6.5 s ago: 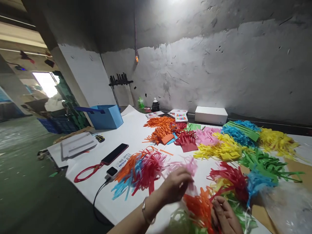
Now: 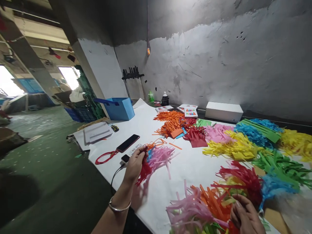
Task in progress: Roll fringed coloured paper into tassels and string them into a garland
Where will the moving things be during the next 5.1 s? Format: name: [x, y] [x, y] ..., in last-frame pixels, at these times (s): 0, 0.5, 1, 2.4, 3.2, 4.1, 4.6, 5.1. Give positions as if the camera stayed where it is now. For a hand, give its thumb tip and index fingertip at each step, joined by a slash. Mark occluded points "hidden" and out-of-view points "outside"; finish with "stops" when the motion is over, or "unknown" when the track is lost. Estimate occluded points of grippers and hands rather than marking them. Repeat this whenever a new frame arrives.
multicoloured tassel garland: hidden [233, 195] [241, 195] [241, 195] [245, 194] [235, 195] stops
red paper tassel: [144, 170] [165, 188] [193, 219] [190, 223] [189, 211] [179, 205] [176, 203] [176, 205]
left hand: [146, 151]/[146, 149] [179, 173]/[178, 169] [203, 192]/[202, 189] [205, 201]/[203, 202] [208, 215]/[211, 218] [209, 219]/[212, 224] [201, 208]/[202, 210] [202, 206]/[201, 211]

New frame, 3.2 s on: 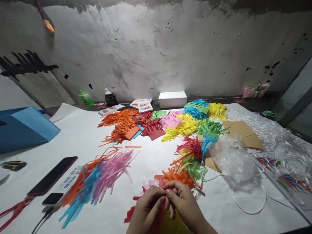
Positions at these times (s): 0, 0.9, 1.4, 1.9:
multicoloured tassel garland: [188, 162] [182, 167] stops
red paper tassel: [146, 208] [139, 208] [136, 209] [136, 210]
white string: [217, 177] [207, 185] stops
left hand: [164, 197]/[168, 197] [165, 200]/[169, 202] [159, 196]/[161, 196] [159, 194]/[160, 197]
right hand: [165, 188]/[162, 191] [166, 192]/[164, 197] unknown

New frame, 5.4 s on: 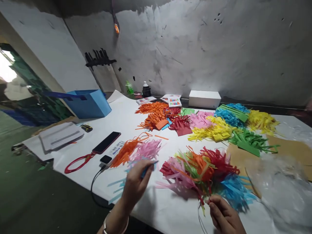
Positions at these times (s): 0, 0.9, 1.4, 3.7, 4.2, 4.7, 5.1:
blue paper tassel: [124, 185] [192, 225] [192, 224] hidden [201, 230] stops
orange paper tassel: [125, 151] [125, 151] [125, 151] [120, 156] [118, 131] [184, 213] [185, 211]
white string: hidden [203, 205] [206, 207] hidden hidden [201, 204] [208, 211]
left hand: [152, 167]/[155, 165] [197, 196]/[196, 199] [196, 196]/[196, 197] [143, 139]/[144, 137] [123, 135]/[126, 132] [197, 201]/[195, 196] [198, 200]/[195, 196]

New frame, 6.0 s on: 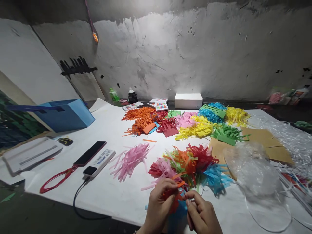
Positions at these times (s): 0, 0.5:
orange paper tassel: [173, 198] [160, 193]
left hand: [175, 191]/[178, 192] [183, 200]/[186, 203]
right hand: [186, 197]/[181, 203] [186, 191]/[182, 193]

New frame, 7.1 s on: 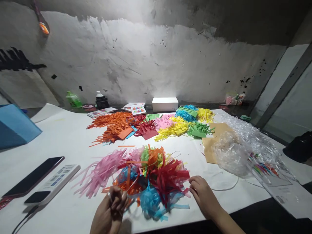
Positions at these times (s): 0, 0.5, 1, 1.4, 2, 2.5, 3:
multicoloured tassel garland: [152, 177] [153, 185] [152, 185] [152, 185] [144, 190] [143, 190] [155, 198]
orange paper tassel: [128, 187] [125, 195] [123, 199] [122, 190] [112, 202] [107, 198] hidden
white string: [188, 185] [226, 180] [216, 178] [211, 177] [194, 177] [191, 156] [204, 181]
left hand: [119, 185]/[119, 193] [102, 174]/[101, 184] [106, 159]/[109, 165] [102, 162]/[105, 170] [93, 163]/[95, 173] [81, 171]/[82, 181] [111, 159]/[112, 168]
right hand: [190, 189]/[188, 191] [247, 168]/[244, 164] [251, 162]/[248, 164] [186, 173]/[186, 177] [224, 155]/[225, 157] [191, 153]/[191, 157] [209, 163]/[208, 164]

